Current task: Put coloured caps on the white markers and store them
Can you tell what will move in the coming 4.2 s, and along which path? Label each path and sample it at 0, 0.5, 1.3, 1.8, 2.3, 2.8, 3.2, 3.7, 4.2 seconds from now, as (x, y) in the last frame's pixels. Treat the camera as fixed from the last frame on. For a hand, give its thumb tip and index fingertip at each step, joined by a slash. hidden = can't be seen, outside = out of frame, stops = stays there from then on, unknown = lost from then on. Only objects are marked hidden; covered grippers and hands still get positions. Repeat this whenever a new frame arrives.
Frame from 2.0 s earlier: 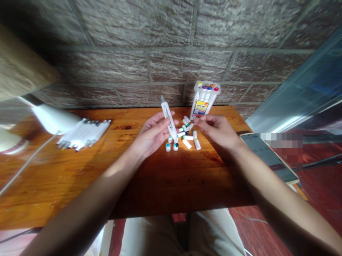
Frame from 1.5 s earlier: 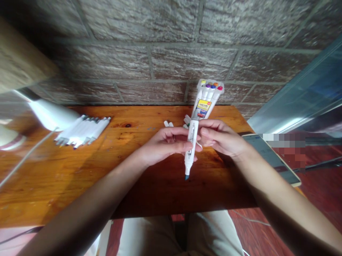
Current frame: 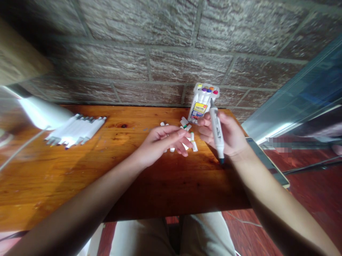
white dual-tip marker: (217, 132) (215, 131) (204, 135) (205, 133) (206, 133) (212, 116) (214, 117) (211, 124) (206, 123)
white cap with teal end: (173, 140) (173, 140) (173, 140) (173, 140) (174, 139) (166, 116) (165, 116) (168, 117) (170, 119)
left hand: (186, 132)/(189, 138) (164, 112)/(166, 117) (180, 138)/(179, 132) (178, 135)/(178, 134) (176, 140)/(177, 136) (164, 113)/(162, 110) (160, 112)/(163, 112) (165, 110)/(163, 116) (168, 113)/(166, 116)
right hand: (213, 115)/(205, 121) (200, 121)/(200, 121) (192, 125)/(189, 125) (192, 123)/(189, 124) (193, 123)/(189, 123) (217, 104)/(210, 110) (205, 114)/(203, 111) (194, 122)/(193, 118) (191, 120)/(190, 119)

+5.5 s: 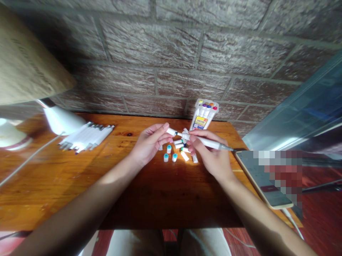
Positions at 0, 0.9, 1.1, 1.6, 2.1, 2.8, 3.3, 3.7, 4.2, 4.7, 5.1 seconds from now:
white dual-tip marker: (204, 142) (211, 141) (211, 141) (203, 142) (211, 139) (211, 133) (212, 133) (208, 135) (210, 134) (187, 154) (178, 148)
white cap with teal end: (172, 132) (169, 130) (170, 131) (172, 133) (168, 129) (172, 133) (176, 147) (176, 151) stops
left hand: (171, 125)/(168, 129) (167, 123)/(166, 127) (168, 123)/(166, 128) (171, 127)/(170, 130) (166, 121)/(165, 127) (172, 130)/(170, 123) (180, 150)/(184, 141) (180, 154)/(185, 150) (180, 144)/(184, 139) (180, 142)/(180, 148) (181, 141)/(181, 142)
right hand: (191, 138)/(189, 135) (197, 133)/(194, 135) (195, 134)/(192, 135) (190, 136)/(186, 134) (197, 132)/(196, 134) (208, 120)/(205, 134) (207, 121)/(206, 134) (202, 124)/(202, 135) (203, 122)/(204, 135) (174, 153)/(178, 164) (183, 147)/(181, 153)

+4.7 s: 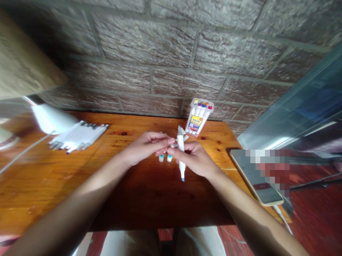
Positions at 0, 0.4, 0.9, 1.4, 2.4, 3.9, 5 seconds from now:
white dual-tip marker: (181, 153) (173, 148) (162, 133) (159, 130) (157, 130) (160, 131) (163, 135)
white cap with green end: (185, 138) (185, 138) (185, 137) (183, 139) (177, 141) stops
white cap with dark blue end: hidden hidden hidden hidden hidden (189, 139) (182, 144)
left hand: (175, 142)/(175, 148) (175, 140)/(176, 141) (161, 121)/(163, 125) (158, 120)/(159, 123) (155, 115)/(156, 121) (159, 120)/(160, 123) (164, 125)/(165, 127)
right hand: (168, 152)/(172, 163) (178, 146)/(176, 152) (185, 139)/(185, 139) (185, 142)/(183, 140) (180, 143)/(177, 142) (184, 144)/(185, 141) (182, 139)/(180, 143)

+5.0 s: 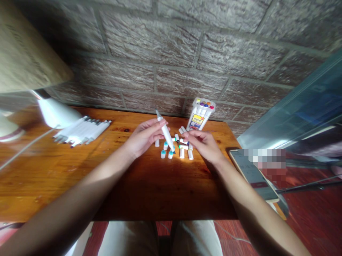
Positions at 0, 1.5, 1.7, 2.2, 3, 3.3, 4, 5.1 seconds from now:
white dual-tip marker: (166, 132) (197, 129) stops
white cap with teal end: (172, 149) (172, 149) (172, 149) (172, 149) (172, 149) (172, 149) (172, 149) (162, 125)
white cap with teal end: (166, 146) (164, 129) (163, 129) (163, 129) (160, 125) (163, 131) (165, 144) (164, 145)
left hand: (166, 123)/(167, 124) (162, 124)/(162, 123) (162, 124)/(163, 123) (161, 123)/(162, 122) (156, 122)/(160, 121) (167, 132)/(167, 130) (171, 149)/(174, 143) (160, 121)/(162, 120)
right hand: (183, 136)/(181, 140) (195, 127)/(191, 126) (195, 127)/(193, 129) (197, 125)/(197, 131) stops

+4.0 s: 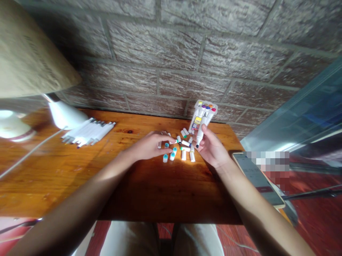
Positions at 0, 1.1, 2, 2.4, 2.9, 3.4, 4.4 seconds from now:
white cap with teal end: (174, 151) (165, 127) (170, 131) (173, 133) (172, 132) (174, 135) (173, 132)
left hand: (173, 151)/(176, 145) (162, 123)/(165, 122) (166, 128)/(166, 126) (167, 134)/(168, 126) (168, 134)/(167, 126) (173, 139)/(172, 131) (170, 134)/(169, 129)
right hand: (202, 125)/(201, 133) (199, 126)/(199, 133) (198, 128)/(198, 126) (197, 128)/(200, 129) (200, 126)/(201, 124) stops

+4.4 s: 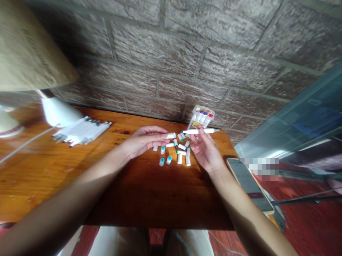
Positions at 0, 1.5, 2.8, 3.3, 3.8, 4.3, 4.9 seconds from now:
white dual-tip marker: (200, 132) (200, 134) (163, 135) (158, 132) (162, 135) (162, 137) (167, 148)
white cap with teal end: (170, 136) (170, 153) (170, 153) (170, 153) (170, 153) (173, 152) (191, 134)
left hand: (167, 138)/(166, 132) (175, 157)/(179, 152) (166, 127)/(168, 126) (162, 128)/(163, 123) (167, 134)/(166, 128) (168, 136)/(169, 131) (175, 151)/(177, 144)
right hand: (199, 129)/(199, 127) (198, 130)/(197, 133) (190, 134)/(182, 146) (181, 142)/(179, 148) (174, 151)/(169, 147) (173, 153)/(169, 148) (196, 134)/(194, 128)

